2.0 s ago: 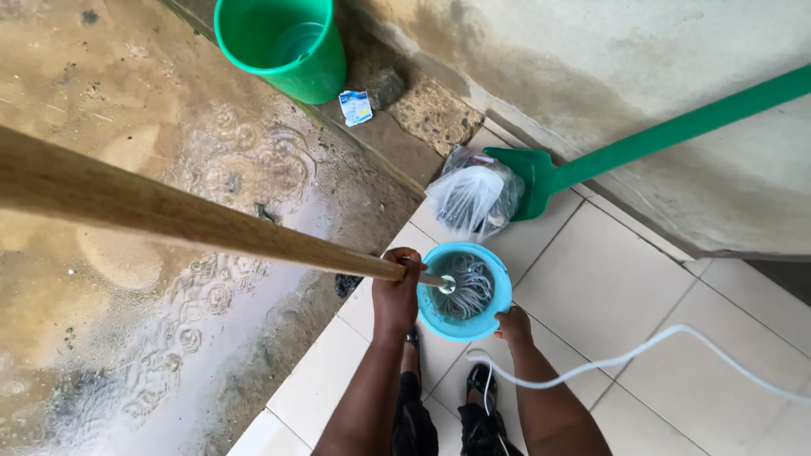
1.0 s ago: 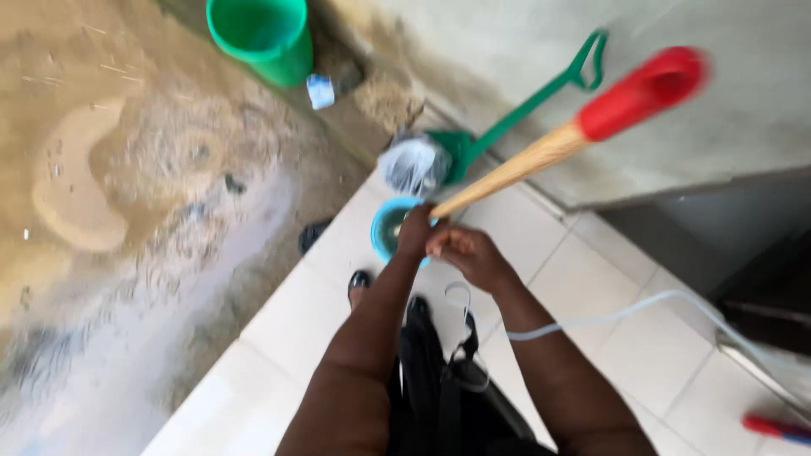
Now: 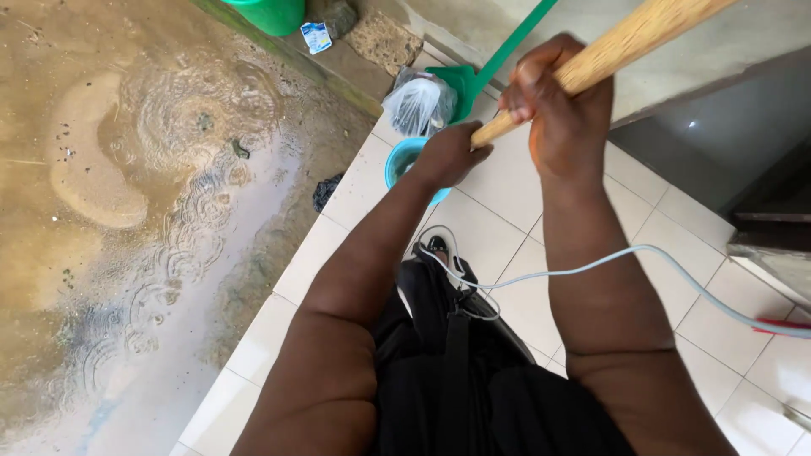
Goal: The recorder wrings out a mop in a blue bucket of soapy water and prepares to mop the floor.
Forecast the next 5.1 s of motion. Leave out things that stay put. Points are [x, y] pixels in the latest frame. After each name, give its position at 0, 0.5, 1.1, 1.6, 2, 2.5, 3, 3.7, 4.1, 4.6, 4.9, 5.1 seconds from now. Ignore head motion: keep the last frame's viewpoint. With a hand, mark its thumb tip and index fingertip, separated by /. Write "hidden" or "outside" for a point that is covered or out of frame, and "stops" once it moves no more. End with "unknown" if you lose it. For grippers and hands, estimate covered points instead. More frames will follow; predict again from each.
wooden-handled string mop with red tip: [479, 138] [494, 162] [495, 160] [496, 162] [495, 161] [486, 169] [523, 133] [503, 156] [508, 150] [557, 132] [492, 168] [500, 162]
left hand: [492, 150]/[484, 141] [503, 171]/[493, 156] [501, 173]/[490, 163] [502, 177]/[493, 163] [500, 175]/[492, 160] [496, 181]/[483, 167] [527, 138]/[512, 120] [509, 161]/[495, 146] [513, 151]/[499, 141] [568, 130]/[550, 110] [498, 175]/[486, 156] [508, 170]/[497, 163]
right hand: [534, 68]/[531, 83] [508, 136]/[513, 144] [503, 145]/[506, 147] [505, 154]/[512, 156] [500, 156]/[506, 157] [491, 165]/[498, 166] [534, 95]/[539, 102] [507, 136]/[512, 139] [510, 123]/[516, 129] [591, 67]/[592, 79] [490, 154]/[497, 155] [499, 144]/[505, 148]

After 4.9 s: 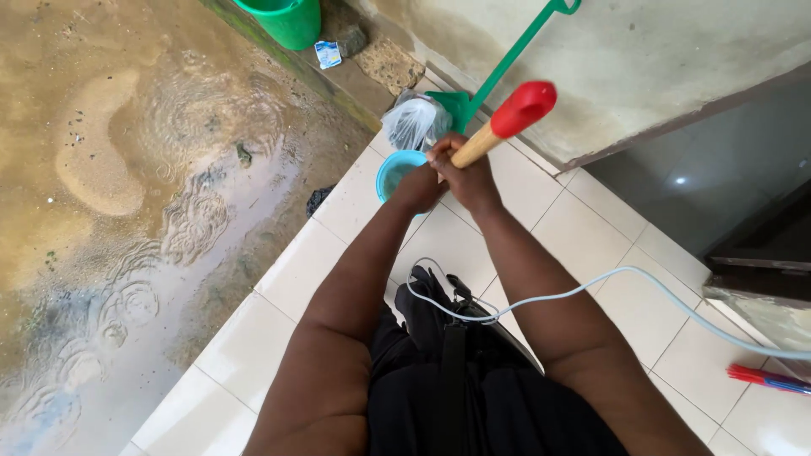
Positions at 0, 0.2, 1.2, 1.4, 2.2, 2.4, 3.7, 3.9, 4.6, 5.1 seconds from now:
wooden-handled string mop with red tip: [441, 171] [444, 163] [438, 165] [435, 172] [441, 176] [443, 173] [446, 169] [441, 172] [458, 187] [472, 202]
left hand: [451, 181]/[443, 165] [457, 175]/[450, 169] [452, 178]/[448, 166] [448, 179]/[449, 170] [454, 184]/[454, 172] [457, 183]/[453, 175] [459, 180]/[453, 166] [456, 182]/[449, 174] [463, 196]/[461, 179] [479, 210]/[477, 202]
right hand: [429, 152]/[437, 154] [433, 141]/[440, 145] [428, 154]/[435, 156] [422, 160]/[430, 161] [431, 163]/[439, 165] [434, 160]/[441, 161] [438, 148]/[450, 160] [432, 156]/[443, 166] [458, 197]/[470, 183] [473, 202]/[485, 192]

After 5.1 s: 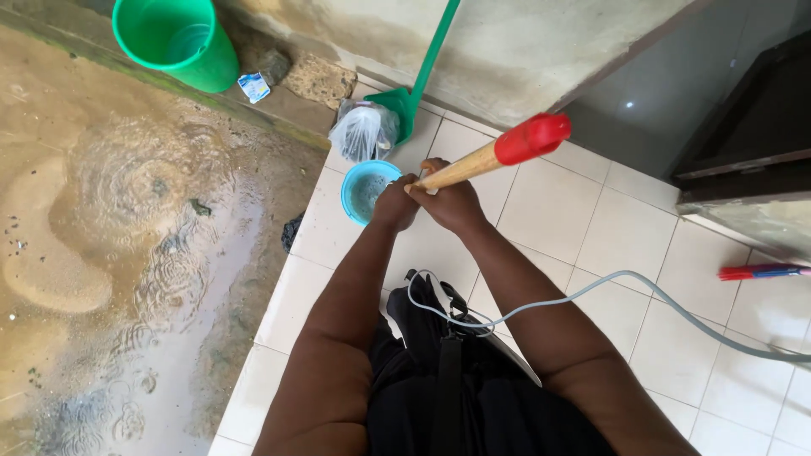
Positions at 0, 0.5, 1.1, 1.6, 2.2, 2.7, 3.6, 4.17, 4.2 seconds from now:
wooden-handled string mop with red tip: [412, 189] [417, 176] [407, 189] [398, 175] [386, 163] [385, 166] [374, 171] [383, 158] [382, 165]
left hand: [422, 193]/[419, 185] [428, 181]/[424, 168] [419, 191]/[417, 182] [418, 176]/[412, 149] [407, 171]/[396, 160] [411, 172]/[404, 154] [401, 171]/[392, 159] stops
right hand: [409, 190]/[419, 176] [404, 168]/[414, 175] [397, 187]/[411, 194] [389, 176]/[397, 177] [367, 150]/[384, 157] [370, 156]/[383, 162] [358, 170]/[373, 173] [365, 151]/[379, 155] [365, 159]/[379, 163]

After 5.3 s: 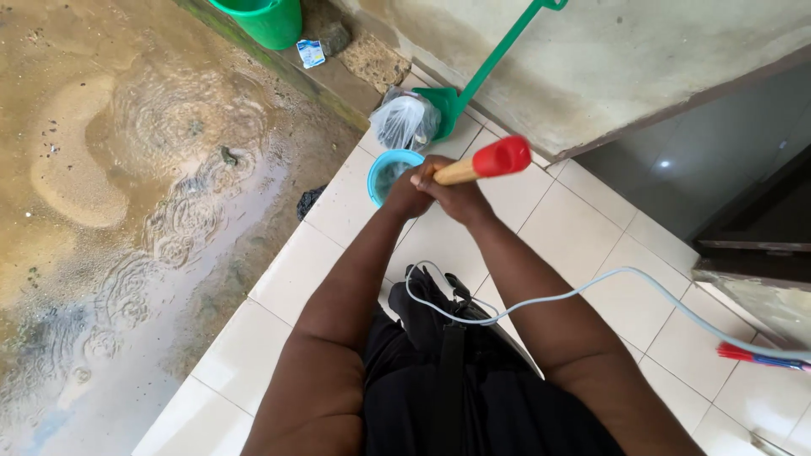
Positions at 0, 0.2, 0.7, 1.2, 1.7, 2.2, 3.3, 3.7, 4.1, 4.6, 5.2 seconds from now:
wooden-handled string mop with red tip: [422, 182] [415, 187] [421, 177] [420, 179] [428, 167] [429, 170] [424, 169] [453, 146] [427, 177] [450, 146] [413, 177]
left hand: [444, 187]/[441, 174] [437, 186]/[438, 176] [442, 174]/[445, 157] [439, 180]/[437, 164] [452, 169]/[452, 151] [451, 178]/[445, 162] [446, 175]/[447, 161] [472, 160]/[468, 149] [447, 182]/[448, 168] [469, 155]/[461, 144] [433, 176]/[432, 160]
right hand: [413, 178]/[427, 185] [406, 185]/[417, 191] [411, 176]/[420, 177] [411, 178]/[422, 183] [419, 162]/[429, 167] [422, 161]/[432, 167] [419, 162]/[427, 168] [447, 124]/[455, 132] [421, 169]/[434, 177] [442, 123]/[448, 129] [404, 173]/[414, 176]

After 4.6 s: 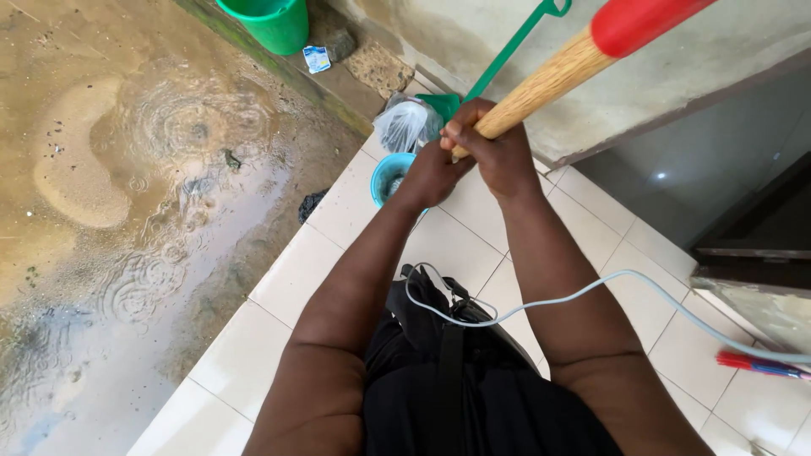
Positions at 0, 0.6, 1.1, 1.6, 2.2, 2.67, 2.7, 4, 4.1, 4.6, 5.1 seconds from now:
wooden-handled string mop with red tip: [456, 151] [418, 181] [445, 152] [433, 181] [458, 189] [484, 190] [483, 191] [506, 227] [509, 232] [501, 254] [503, 263]
left hand: [474, 160]/[466, 149] [438, 180]/[437, 164] [465, 161]/[455, 151] [450, 191]/[444, 174] [461, 195]/[457, 184] [465, 199]/[463, 190] [465, 197]/[462, 191] [468, 226]/[461, 205] [458, 228]/[448, 212] [431, 221]/[426, 225] [435, 231]/[430, 235]
right hand: [450, 128]/[456, 134] [409, 176]/[419, 179] [435, 132]/[442, 139] [425, 175]/[432, 170] [461, 207]/[470, 206] [450, 178]/[447, 166] [451, 180]/[446, 166] [486, 219]/[492, 203] [487, 219]/[491, 207] [478, 240]/[485, 234] [490, 258]/[491, 253]

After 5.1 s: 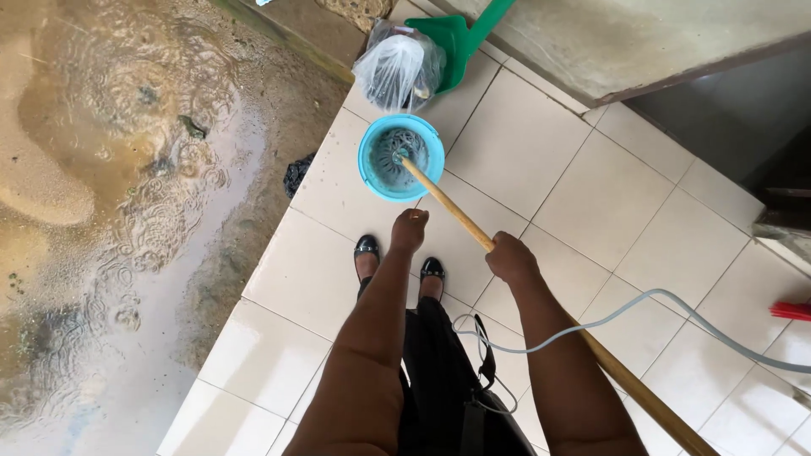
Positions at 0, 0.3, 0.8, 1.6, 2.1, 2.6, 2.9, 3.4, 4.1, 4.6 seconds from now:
wooden-handled string mop with red tip: [509, 260] [512, 274] [527, 296] [526, 257] [516, 272] [529, 281] [535, 275] [513, 280] [508, 282] [506, 280]
left hand: [427, 212]/[422, 213] [431, 205]/[426, 209] [424, 185]/[421, 189] [465, 196]/[463, 187] [412, 173]/[422, 177] [421, 154]/[434, 154] [418, 158]/[428, 153] [424, 164]/[441, 162] [423, 156]/[438, 157] [429, 162]/[444, 155]
right hand: [493, 255]/[495, 245] [499, 280]/[504, 269] [518, 300]/[523, 286] [432, 173]/[446, 158] [448, 181]/[452, 179] [454, 219]/[453, 211] [460, 187]/[452, 207] [456, 133]/[435, 142] [439, 149]/[431, 141] [462, 110]/[434, 118]

